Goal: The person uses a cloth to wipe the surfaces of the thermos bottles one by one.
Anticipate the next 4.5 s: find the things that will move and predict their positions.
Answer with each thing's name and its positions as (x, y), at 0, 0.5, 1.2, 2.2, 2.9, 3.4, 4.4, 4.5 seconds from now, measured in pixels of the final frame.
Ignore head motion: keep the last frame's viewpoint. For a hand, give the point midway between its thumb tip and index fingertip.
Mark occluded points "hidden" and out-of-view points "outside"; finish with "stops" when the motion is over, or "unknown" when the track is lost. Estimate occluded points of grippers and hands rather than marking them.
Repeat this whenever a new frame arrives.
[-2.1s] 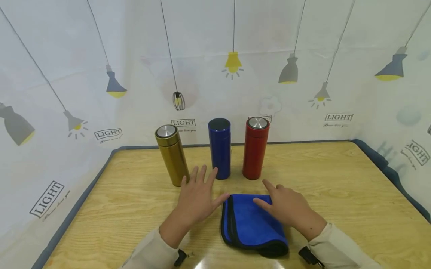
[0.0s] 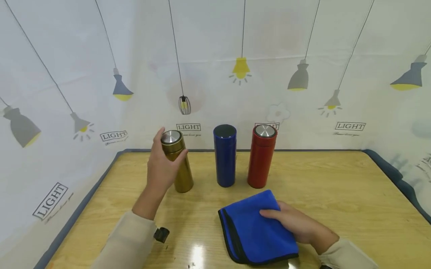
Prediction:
gold thermos bottle: (178, 161) (185, 177) (227, 207) (229, 210) stops
blue cloth with black trim: (257, 228) (250, 204) (259, 199) (254, 203) (254, 205) (253, 210) (256, 206) (256, 204)
left hand: (178, 140) (188, 153) (233, 181) (233, 185) stops
right hand: (256, 204) (254, 181) (261, 181) (236, 208) (238, 212) (236, 215) (245, 207) (246, 206)

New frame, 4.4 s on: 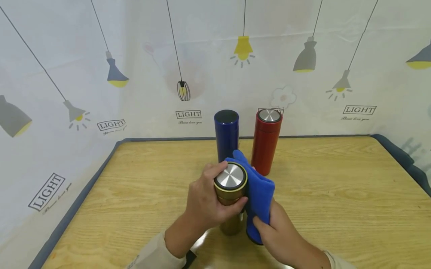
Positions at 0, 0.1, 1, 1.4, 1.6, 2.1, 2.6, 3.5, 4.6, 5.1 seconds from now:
blue cloth with black trim: (259, 196) (260, 194) (253, 207) (258, 205) (261, 198) (256, 205) (256, 205) (255, 207) (261, 205) (255, 207)
right hand: (248, 197) (249, 197) (240, 203) (248, 196) (251, 196) (243, 202) (246, 195) (243, 200) (251, 189) (245, 190)

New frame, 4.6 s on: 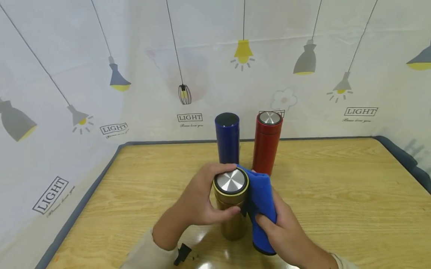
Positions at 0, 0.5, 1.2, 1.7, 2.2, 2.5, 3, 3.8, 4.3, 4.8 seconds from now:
blue cloth with black trim: (262, 207) (256, 210) (257, 206) (254, 210) (257, 207) (261, 203) (256, 207) (259, 207) (264, 197) (257, 204)
right hand: (252, 191) (246, 192) (248, 189) (244, 189) (251, 185) (259, 184) (241, 197) (246, 194) (251, 191) (241, 200)

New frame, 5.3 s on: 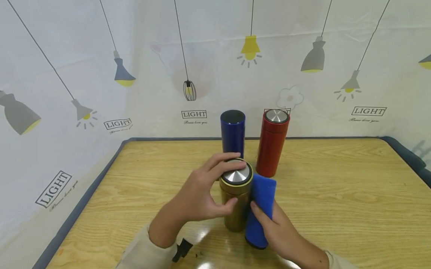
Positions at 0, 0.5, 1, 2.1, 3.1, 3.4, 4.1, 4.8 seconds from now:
gold thermos bottle: (236, 197) (238, 197) (241, 198) (243, 199) stops
blue cloth with black trim: (261, 208) (271, 195) (273, 192) (270, 201) (269, 205) (267, 208) (277, 183) (249, 171)
left hand: (240, 181) (245, 184) (246, 182) (247, 183) (245, 183) (245, 183) (250, 178) (253, 184)
right hand: (247, 192) (260, 188) (259, 189) (256, 192) (251, 198) (250, 200) (269, 171) (241, 182)

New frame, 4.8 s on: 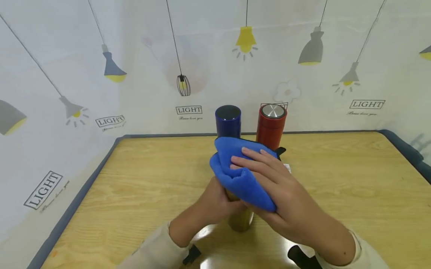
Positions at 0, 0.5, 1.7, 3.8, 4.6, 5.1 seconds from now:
gold thermos bottle: (240, 200) (240, 208) (240, 208) (205, 203) (212, 202) (208, 191)
blue cloth with black trim: (244, 170) (243, 177) (244, 173) (256, 218) (255, 225) (251, 230)
left hand: (250, 182) (247, 181) (248, 181) (191, 190) (204, 193) (203, 181)
right hand: (236, 182) (238, 191) (238, 187) (253, 188) (247, 197) (245, 200)

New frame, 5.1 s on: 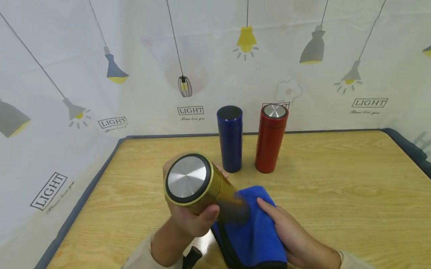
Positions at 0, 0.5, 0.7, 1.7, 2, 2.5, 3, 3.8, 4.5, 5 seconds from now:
gold thermos bottle: (210, 192) (194, 173) (190, 159) (185, 150) stops
blue thermos bottle: (230, 139) (230, 139) (230, 139) (230, 139) (230, 139) (230, 139) (231, 140) (230, 154) (246, 196) (247, 199)
blue cloth with black trim: (254, 229) (260, 205) (261, 203) (266, 202) (267, 200) (270, 199) (271, 199) (276, 194) (280, 202) (278, 205)
left hand: (206, 182) (188, 155) (187, 136) (187, 129) (184, 127) (226, 133) (230, 121) (229, 136) (248, 181) (247, 182)
right hand: (247, 200) (263, 183) (266, 179) (269, 179) (270, 178) (273, 176) (274, 176) (281, 172) (275, 181) (270, 185)

